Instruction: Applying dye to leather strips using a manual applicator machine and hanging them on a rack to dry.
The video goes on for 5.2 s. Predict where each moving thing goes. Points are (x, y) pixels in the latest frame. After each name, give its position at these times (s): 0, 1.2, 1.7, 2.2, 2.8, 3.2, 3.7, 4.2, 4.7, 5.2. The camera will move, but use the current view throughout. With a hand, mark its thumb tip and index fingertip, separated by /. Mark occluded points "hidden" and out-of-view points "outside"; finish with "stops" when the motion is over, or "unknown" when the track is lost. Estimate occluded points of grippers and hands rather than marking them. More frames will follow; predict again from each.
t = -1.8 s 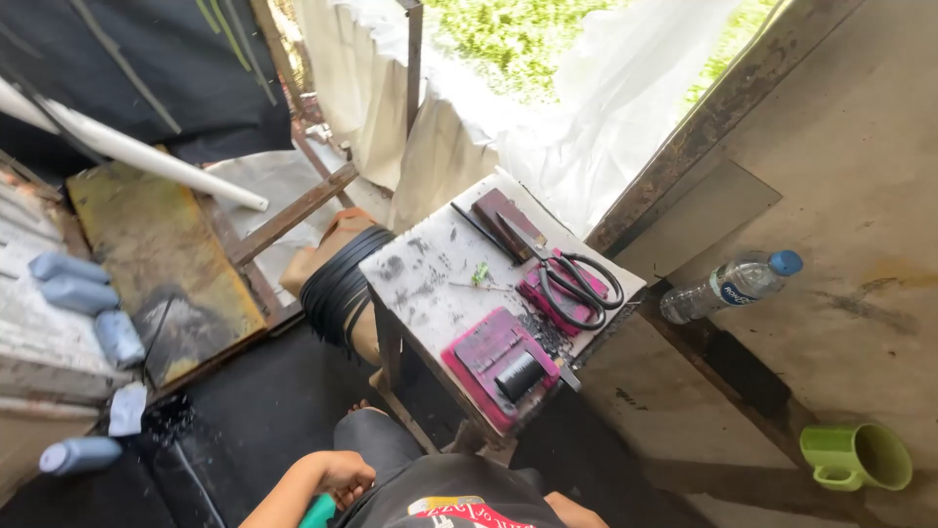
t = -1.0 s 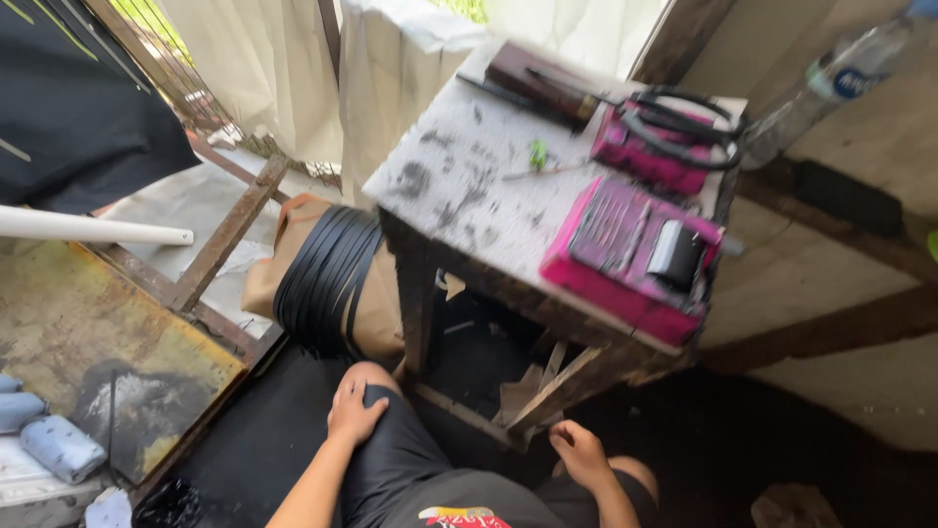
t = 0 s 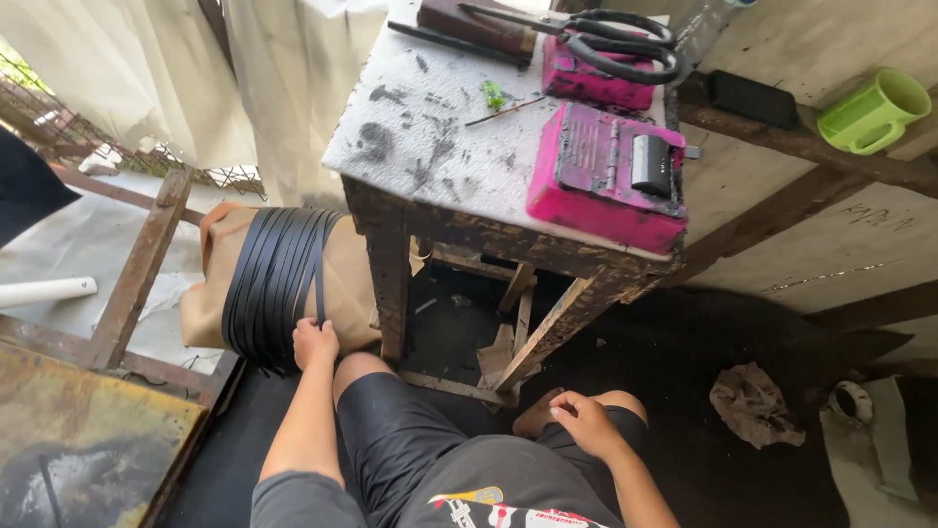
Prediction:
black leather strip: (319, 271) (425, 320) (410, 320) (421, 331) (426, 331) (417, 326) (390, 333) (395, 354) (491, 414) (605, 385)
left hand: (326, 321)/(315, 322) (399, 321)/(410, 298) (410, 318)/(415, 314) (364, 315)/(389, 287) (335, 299)/(340, 277) (288, 291)/(289, 267) (225, 293)/(224, 275) (193, 320)/(188, 314) (375, 396)/(379, 372) (583, 394)/(588, 383)
right hand: (554, 410)/(551, 410) (539, 391)/(520, 366) (556, 398)/(534, 366) (568, 414)/(550, 376) (633, 435)/(616, 391) (659, 430)/(643, 390) (672, 418)/(662, 388) (679, 420)/(668, 391) (671, 416)/(653, 390) (664, 398)/(696, 378)

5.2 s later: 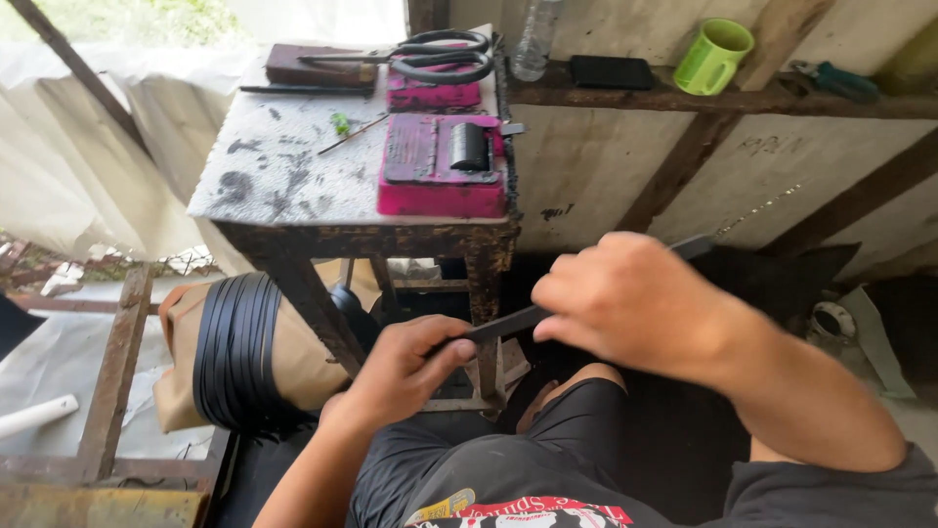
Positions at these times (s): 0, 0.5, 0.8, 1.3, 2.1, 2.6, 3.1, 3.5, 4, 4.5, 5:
black leather strip: (484, 331) (480, 301) (472, 304) (430, 296) (390, 281) (253, 238) (266, 120) (312, 118) (277, 109) (265, 117) (325, 132)
left hand: (469, 346)/(477, 337) (434, 332)/(443, 303) (425, 330)/(439, 307) (376, 326)/(390, 306) (349, 316)/(335, 303) (196, 282)/(192, 253) (223, 134)/(221, 94) (298, 128)/(299, 118) (243, 109)/(235, 102) (234, 115)/(225, 116) (294, 126)/(288, 123)
right hand: (536, 329)/(559, 304) (645, 257)/(615, 232) (633, 254)/(605, 232) (622, 225)/(597, 210) (597, 220)/(579, 207) (544, 195)/(538, 177) (493, 81)/(479, 73) (509, 97)/(493, 88) (483, 125)/(455, 123) (465, 132)/(443, 132) (522, 132)/(501, 137)

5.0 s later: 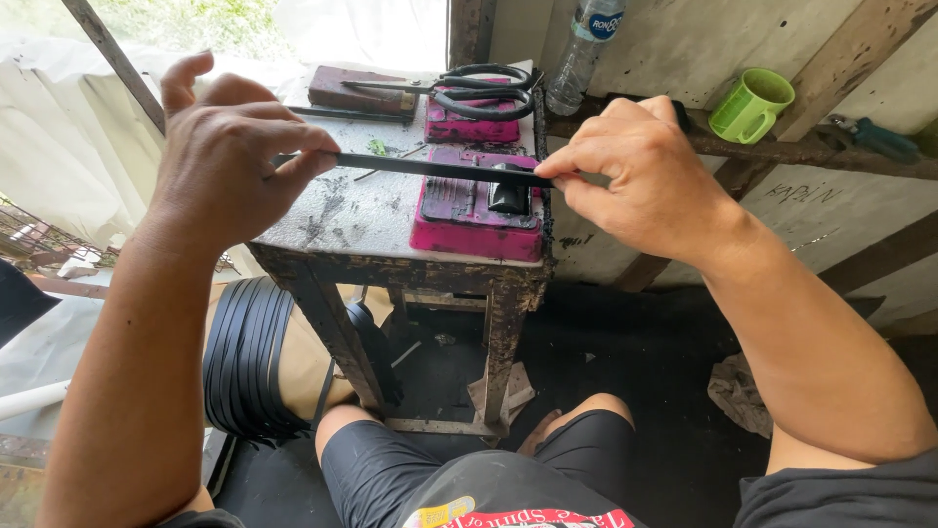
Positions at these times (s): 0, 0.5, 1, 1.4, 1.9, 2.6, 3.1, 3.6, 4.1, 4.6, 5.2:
black leather strip: (366, 161) (441, 167) (520, 173) (552, 175) (545, 167) (433, 170) (435, 175) (525, 179) (555, 176) (537, 181) (452, 172)
left hand: (336, 151)/(330, 147) (419, 161)/(414, 162) (488, 165)/(484, 171) (521, 161)/(517, 163) (527, 162)/(522, 155) (386, 168)/(389, 168) (399, 169)/(397, 171) (491, 172)/(488, 170) (521, 166)/(515, 166) (517, 177)/(514, 174) (393, 170)/(392, 166)
right hand: (563, 176)/(542, 180) (641, 185)/(628, 187) (713, 193)/(702, 192) (738, 191)/(729, 189) (585, 168)/(567, 159) (559, 168)/(539, 167) (569, 172)/(538, 177) (652, 181)/(625, 180) (665, 191)/(649, 173) (584, 168)/(561, 177) (569, 162)/(540, 168)

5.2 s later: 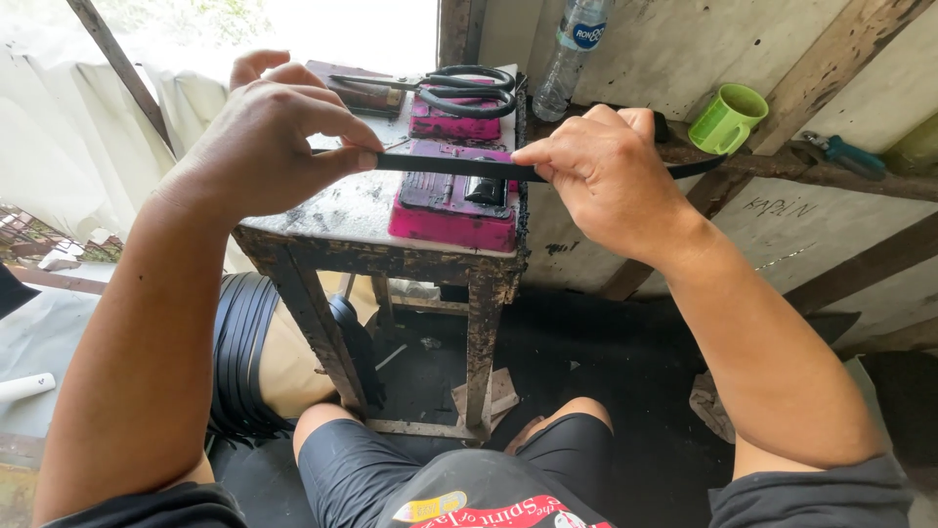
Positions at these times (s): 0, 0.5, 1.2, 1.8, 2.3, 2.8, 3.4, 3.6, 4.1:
black leather strip: (432, 166) (468, 170) (545, 179) (549, 184) (473, 169) (449, 172) (536, 181) (543, 182) (551, 181)
left hand: (375, 161)/(375, 158) (422, 166)/(422, 168) (509, 167)/(510, 166) (530, 171)/(528, 175) (407, 172)/(406, 164) (389, 167)/(386, 166) (496, 169)/(493, 169) (507, 168)/(504, 170) (524, 167)/(525, 166)
right hand: (546, 161)/(517, 165) (587, 171)/(557, 176) (656, 190)/(634, 188) (617, 176)/(583, 174) (569, 173)/(549, 167) (561, 173)/(532, 176) (655, 191)/(636, 193) (660, 195)/(643, 195) (655, 194)/(618, 188)

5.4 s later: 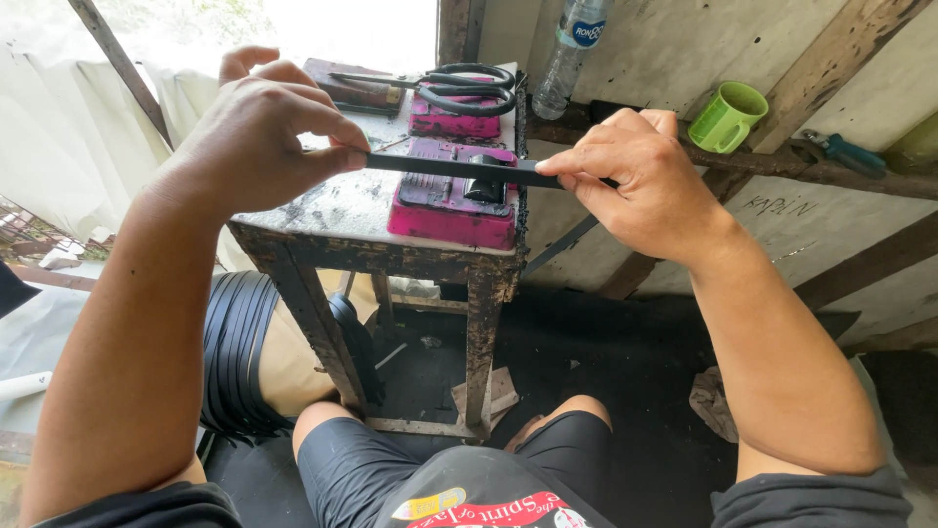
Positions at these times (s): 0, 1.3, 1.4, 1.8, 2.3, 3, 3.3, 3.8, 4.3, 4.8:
black leather strip: (462, 169) (575, 184) (579, 183) (567, 171) (516, 169) (504, 172) (543, 178) (610, 189) (621, 187) (599, 186)
left hand: (364, 160)/(362, 159) (503, 160)/(495, 163) (502, 159)/(497, 158) (505, 149)/(497, 152) (461, 166)/(459, 163) (406, 163)/(399, 166) (458, 168)/(454, 167) (504, 171)/(501, 168) (515, 159)/(510, 160) (511, 157)/(507, 163)
right hand: (566, 177)/(543, 176) (684, 201)/(664, 188) (681, 201)/(657, 189) (641, 181)/(605, 182) (569, 168)/(543, 161) (576, 175)/(550, 174) (618, 183)/(597, 179) (656, 191)/(644, 186) (666, 179)/(629, 181) (587, 171)/(558, 162)

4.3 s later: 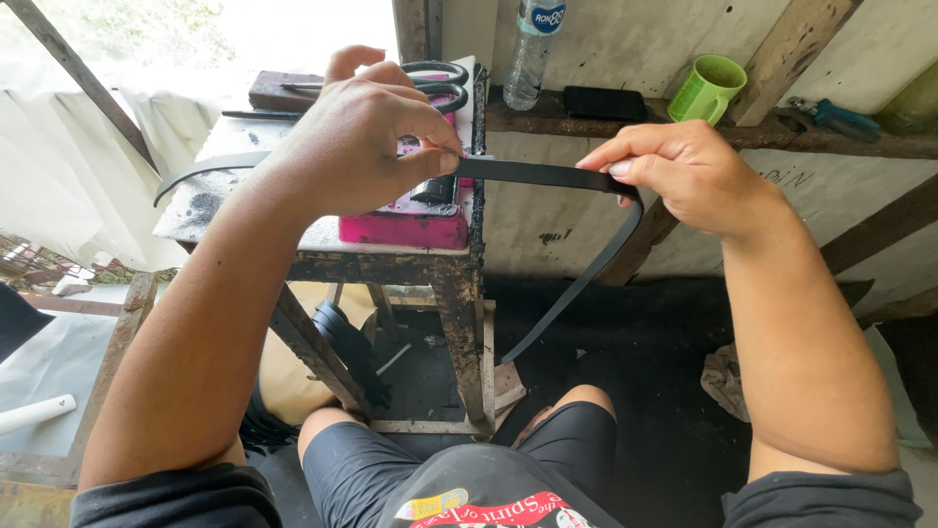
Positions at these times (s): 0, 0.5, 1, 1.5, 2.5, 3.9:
black leather strip: (572, 177) (545, 178) (473, 167) (483, 174) (591, 176) (483, 171)
left hand: (458, 158)/(456, 159) (451, 156)/(450, 162) (336, 168)/(337, 165) (369, 171)/(367, 173) (450, 155)/(448, 156) (344, 173)/(340, 172)
right hand: (620, 165)/(584, 169) (532, 164)/(504, 157) (511, 162)/(483, 156) (531, 168)/(503, 169) (617, 163)/(584, 162) (517, 163)/(485, 167)

